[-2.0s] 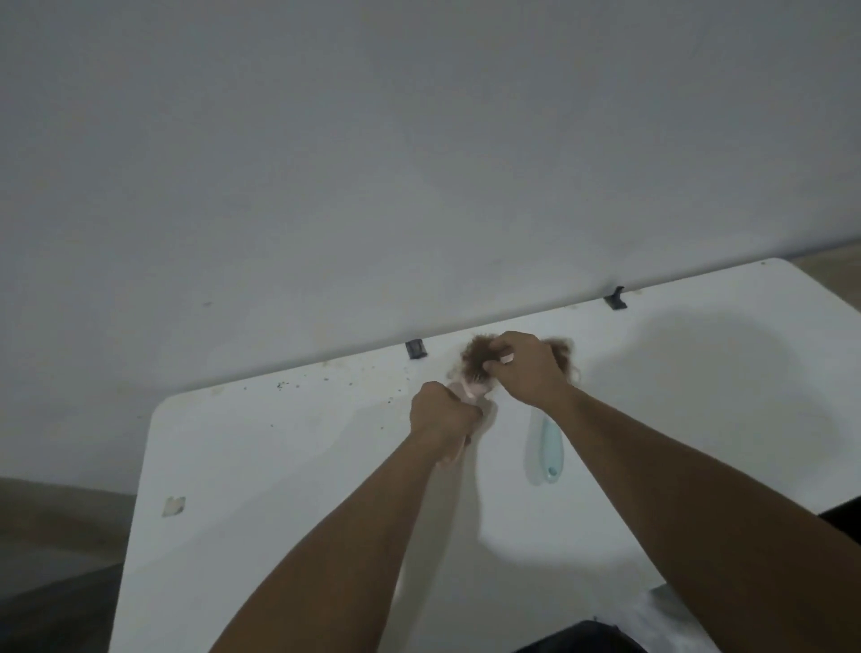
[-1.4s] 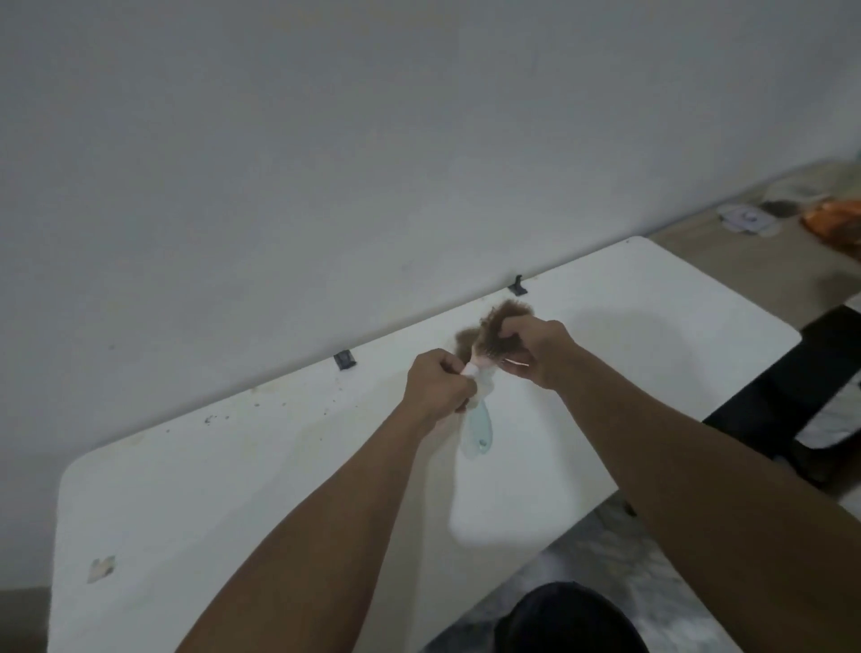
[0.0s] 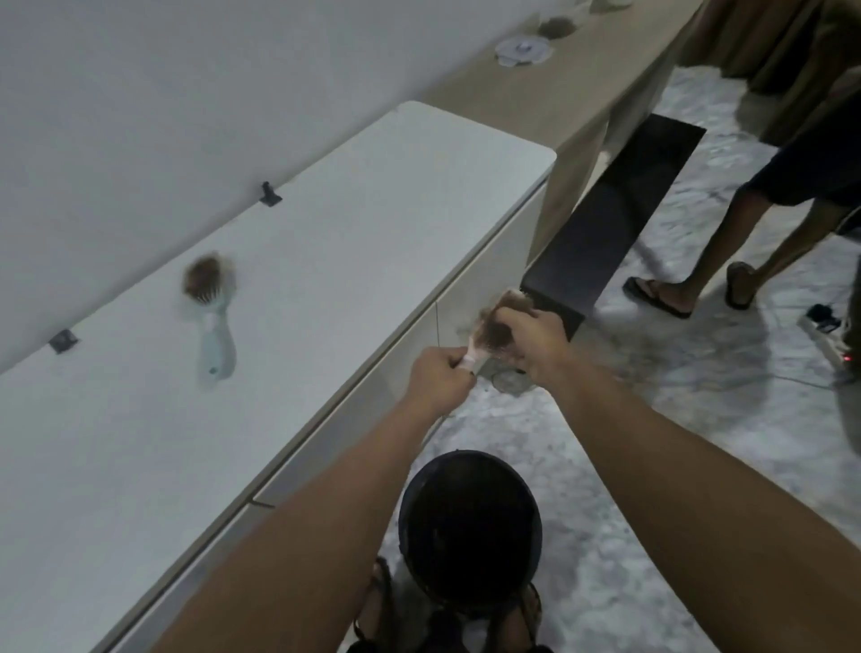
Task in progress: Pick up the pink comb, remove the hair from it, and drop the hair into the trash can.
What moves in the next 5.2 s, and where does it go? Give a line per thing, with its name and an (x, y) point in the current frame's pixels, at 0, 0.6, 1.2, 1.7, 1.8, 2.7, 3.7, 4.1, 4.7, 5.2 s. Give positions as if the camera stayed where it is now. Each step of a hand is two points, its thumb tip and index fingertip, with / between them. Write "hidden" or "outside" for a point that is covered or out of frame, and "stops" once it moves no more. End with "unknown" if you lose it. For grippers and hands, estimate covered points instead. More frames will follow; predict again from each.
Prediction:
pink comb: (472, 359) (465, 451) (461, 529) (463, 567) (460, 562) (432, 563) stops
clump of brown hair: (500, 324) (488, 428) (482, 505) (491, 541) (486, 543) (460, 540) (455, 542) (465, 543) (455, 534) (459, 539)
left hand: (471, 375)/(475, 377) (472, 467)/(469, 451) (471, 527)/(470, 524) (476, 557)/(480, 569) (469, 545)/(476, 562) (443, 551)/(443, 561) (444, 550)/(442, 556) (446, 557)/(443, 556) (441, 542)/(440, 547) (446, 546)/(446, 553)
right hand: (492, 317)/(496, 314) (499, 413)/(499, 413) (500, 501)/(506, 491) (512, 536)/(513, 521) (503, 547)/(501, 530) (490, 529)/(482, 519) (461, 540)/(470, 524) (491, 526)/(487, 517) (470, 541)/(476, 533) (467, 540)/(467, 533)

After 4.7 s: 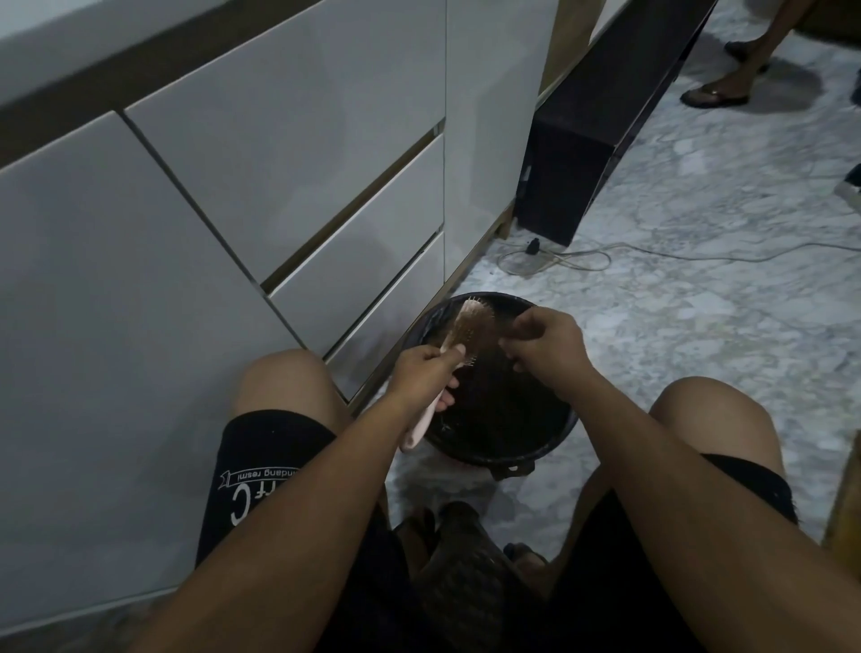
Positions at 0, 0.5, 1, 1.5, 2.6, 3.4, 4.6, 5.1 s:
pink comb: (445, 372) (452, 373) (457, 369) (458, 371) (460, 379) (457, 375) (443, 359) (433, 350)
clump of brown hair: (480, 334) (488, 336) (493, 342) (499, 344) (500, 348) (501, 346) (481, 342) (477, 338)
left hand: (462, 346)/(459, 362) (469, 347)/(468, 366) (474, 355)/(473, 369) (475, 353)/(471, 368) (462, 394)/(471, 386) (472, 370)/(469, 381) (453, 346)/(449, 381) (447, 334)/(441, 370)
right hand: (502, 343)/(511, 332) (498, 339)/(498, 330) (488, 341)/(493, 316) (520, 323)/(520, 312) (502, 330)/(500, 324) (518, 313)/(514, 322) (509, 332)/(499, 332) (522, 344)/(506, 338)

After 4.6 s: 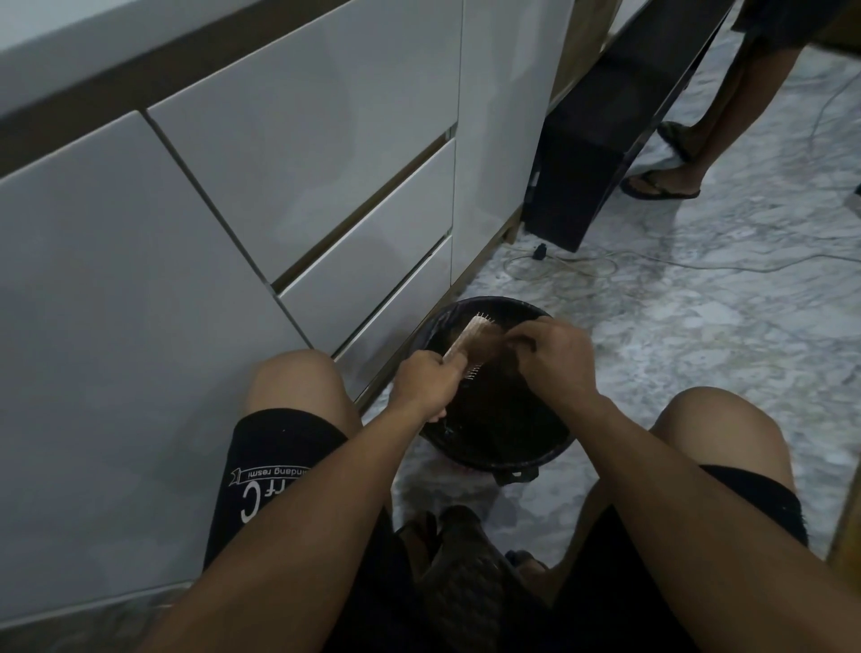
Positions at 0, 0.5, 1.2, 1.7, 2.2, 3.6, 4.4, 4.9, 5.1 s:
pink comb: (449, 362) (439, 353) (439, 352) (449, 361) (436, 348) (454, 352) (448, 343) (438, 349) (444, 355)
clump of brown hair: (488, 346) (484, 342) (487, 344) (497, 347) (492, 346) (496, 366) (488, 367) (484, 360) (481, 371)
left hand: (460, 350)/(455, 384) (454, 337)/(447, 373) (459, 337)/(446, 373) (480, 346)/(463, 379) (458, 334)/(447, 370) (474, 338)/(467, 367) (465, 330)/(461, 356) (447, 333)/(449, 359) (450, 348)/(457, 360)
right hand: (516, 337)/(506, 336) (529, 349)/(513, 343) (519, 345)/(509, 340) (495, 358)/(494, 319) (522, 344)/(515, 334) (500, 354)/(503, 336) (481, 351)/(491, 327) (487, 340)/(490, 341) (473, 355)/(481, 330)

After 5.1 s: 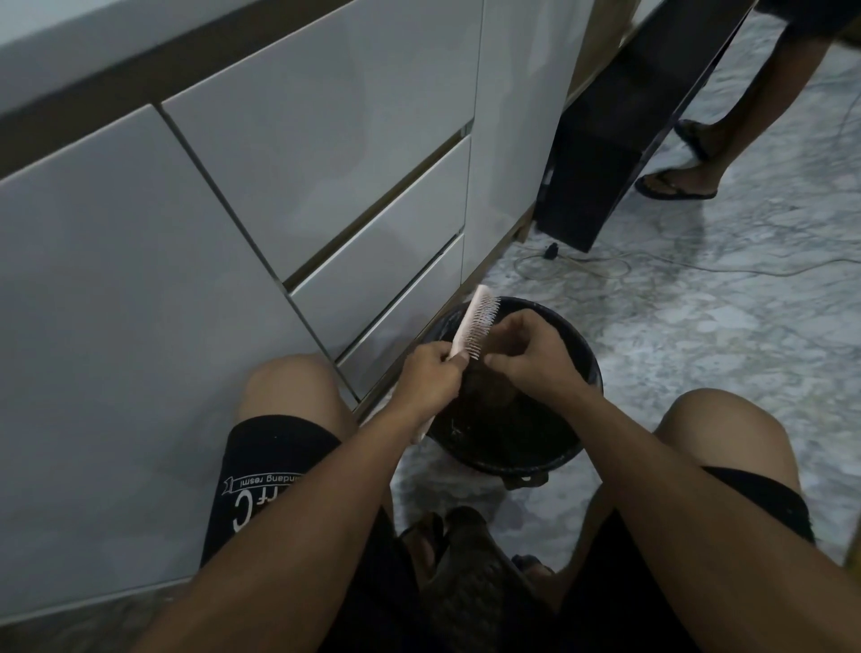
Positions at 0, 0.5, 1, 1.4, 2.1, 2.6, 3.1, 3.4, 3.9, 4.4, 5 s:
pink comb: (456, 357) (455, 359) (462, 363) (459, 357) (460, 352) (455, 363) (470, 375) (469, 378) (459, 356) (435, 183) outside
left hand: (463, 350)/(469, 363) (459, 357)/(469, 350) (465, 358)/(475, 352) (463, 350)/(473, 347) (464, 350)/(471, 336) (456, 350)/(464, 352) (472, 366)/(483, 363) (472, 371)/(483, 367) (467, 367)/(472, 350) (409, 233)/(400, 203) outside
right hand: (486, 358)/(495, 333) (512, 340)/(504, 336) (485, 351)/(486, 341) (505, 354)/(505, 331) (497, 344)/(488, 349) (497, 350)/(493, 352) (509, 323)/(517, 319) (527, 325)/(529, 325) (494, 300)/(499, 287) (502, 89)/(507, 78) outside

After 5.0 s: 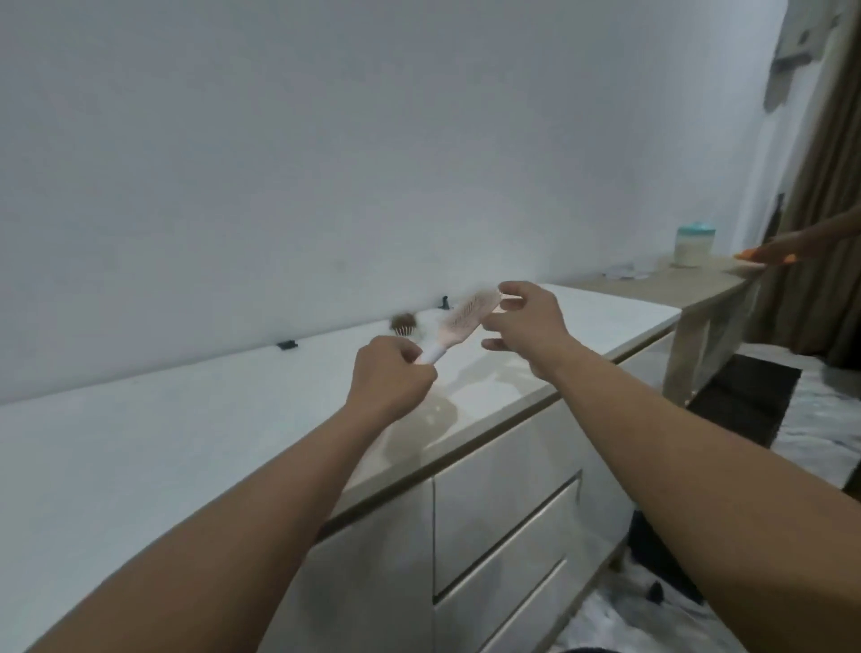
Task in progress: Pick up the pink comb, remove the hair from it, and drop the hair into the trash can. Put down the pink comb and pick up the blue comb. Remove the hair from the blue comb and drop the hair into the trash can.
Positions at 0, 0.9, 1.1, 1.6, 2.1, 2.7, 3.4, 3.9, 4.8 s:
pink comb: (439, 346) (332, 364) stops
light blue comb: (406, 334) (406, 334) (403, 355) (393, 368) (387, 367) (404, 347) (525, 390) (591, 569) outside
clump of brown hair: (404, 322) (404, 322) (402, 325) (396, 338) (401, 336) (430, 308) (564, 327) (622, 508) (665, 646)
left hand: (423, 372)/(427, 371) (331, 357)/(315, 382) (332, 360)/(312, 382) (353, 349)/(342, 350) (377, 371)/(361, 370) (388, 357)/(382, 365) (527, 451)/(522, 409) (628, 560)/(617, 575) outside
right hand: (484, 323)/(498, 290) (393, 358)/(384, 346) (388, 354)/(379, 347) (393, 351)/(374, 345) (406, 346)/(386, 340) (432, 322)/(435, 310) (572, 344)/(564, 326) (635, 531)/(639, 499) (694, 638)/(677, 626)

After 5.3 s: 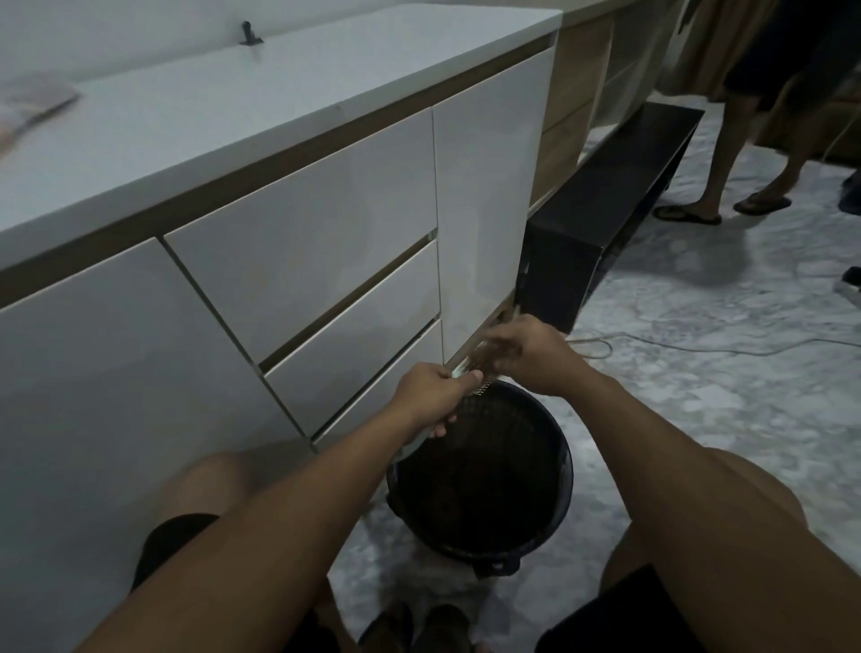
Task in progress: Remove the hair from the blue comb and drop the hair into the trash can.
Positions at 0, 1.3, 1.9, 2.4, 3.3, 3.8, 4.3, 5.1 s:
left hand: (477, 371)/(460, 400) (465, 364)/(460, 402) (465, 379)/(463, 401) (464, 371)/(462, 397) (469, 366)/(462, 391) (464, 365)/(458, 393) (462, 363)/(447, 393) (455, 362)/(451, 391)
right hand: (496, 365)/(476, 338) (486, 376)/(471, 356) (477, 389)/(466, 362) (492, 375)/(483, 346) (483, 376)/(471, 349) (499, 369)/(486, 329) (518, 356)/(505, 346) (492, 366)/(490, 341)

